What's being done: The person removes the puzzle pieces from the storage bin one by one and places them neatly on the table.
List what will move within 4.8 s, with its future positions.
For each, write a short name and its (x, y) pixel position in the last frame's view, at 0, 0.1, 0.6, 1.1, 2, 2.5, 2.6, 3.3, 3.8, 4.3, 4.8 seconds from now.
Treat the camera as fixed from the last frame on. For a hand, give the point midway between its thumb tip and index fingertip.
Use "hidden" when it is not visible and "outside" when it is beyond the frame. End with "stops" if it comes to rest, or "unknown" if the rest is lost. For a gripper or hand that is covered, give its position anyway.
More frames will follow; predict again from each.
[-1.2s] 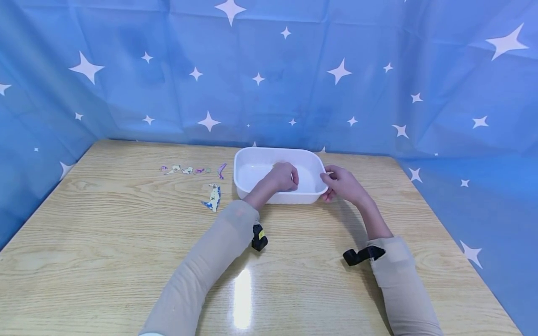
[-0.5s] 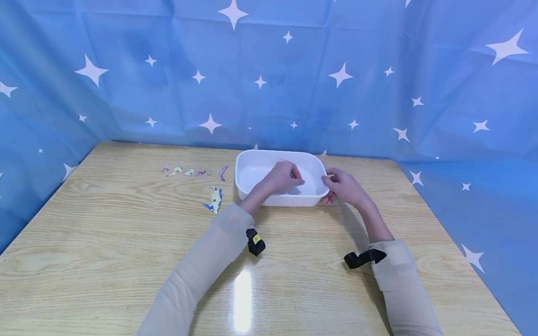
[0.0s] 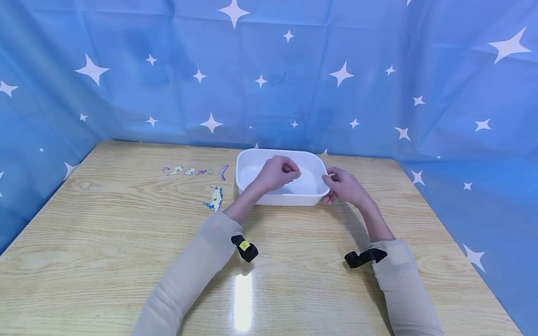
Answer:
small pale pink puzzle piece: (300, 174) (300, 174) (279, 170) (237, 168) (202, 189) (202, 189) (202, 189) hidden hidden (201, 191) (201, 191)
left hand: (306, 174) (306, 174) (284, 171) (242, 168) (205, 191) (204, 192) (204, 190) (215, 170) (242, 162) (270, 163) (288, 167)

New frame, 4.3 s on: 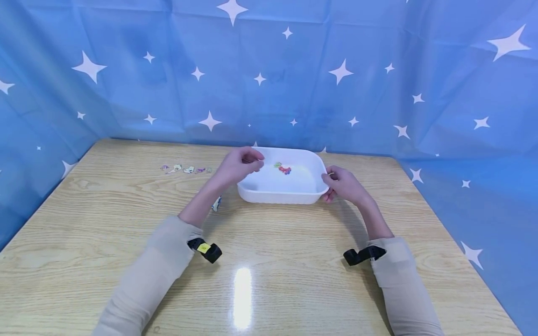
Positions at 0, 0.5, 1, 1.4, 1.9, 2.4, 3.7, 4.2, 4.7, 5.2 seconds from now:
red and purple puzzle piece: (285, 170) (285, 170) (285, 170) (286, 173) (284, 179) (287, 174) (245, 162) (214, 169) (191, 184) (185, 190)
left hand: (269, 162) (287, 165) (293, 169) (292, 173) (291, 182) (295, 174) (253, 158) (220, 167) (197, 181) (190, 186)

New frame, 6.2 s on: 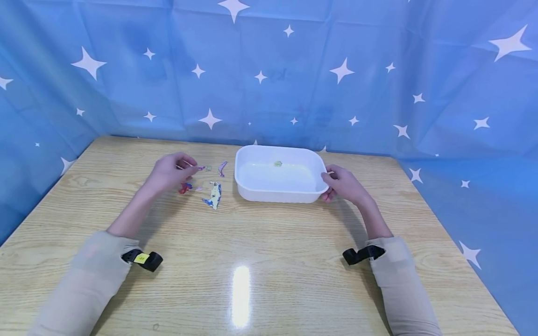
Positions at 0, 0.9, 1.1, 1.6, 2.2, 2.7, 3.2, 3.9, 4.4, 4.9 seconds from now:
small light green puzzle piece: (278, 163) (278, 163) (278, 163) (278, 163) (278, 163) (279, 166) hidden hidden (280, 171) (256, 164)
left hand: (202, 168) (249, 159) (258, 160) (276, 160) (286, 161) (284, 167) (287, 177) (289, 176) (287, 169) (263, 162)

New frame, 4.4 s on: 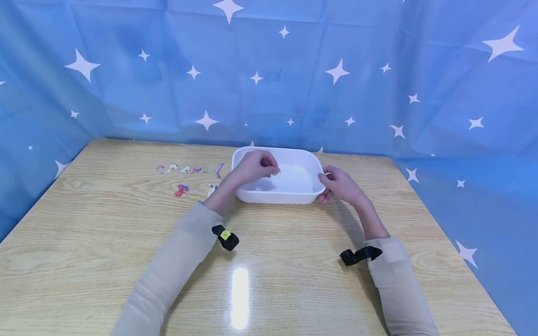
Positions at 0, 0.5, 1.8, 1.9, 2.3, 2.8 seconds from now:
small light green puzzle piece: (277, 172) (253, 165) (183, 176) (178, 179) (166, 186) (165, 186)
left hand: (284, 170) (260, 163) (186, 176) (182, 178) (170, 185) (168, 184)

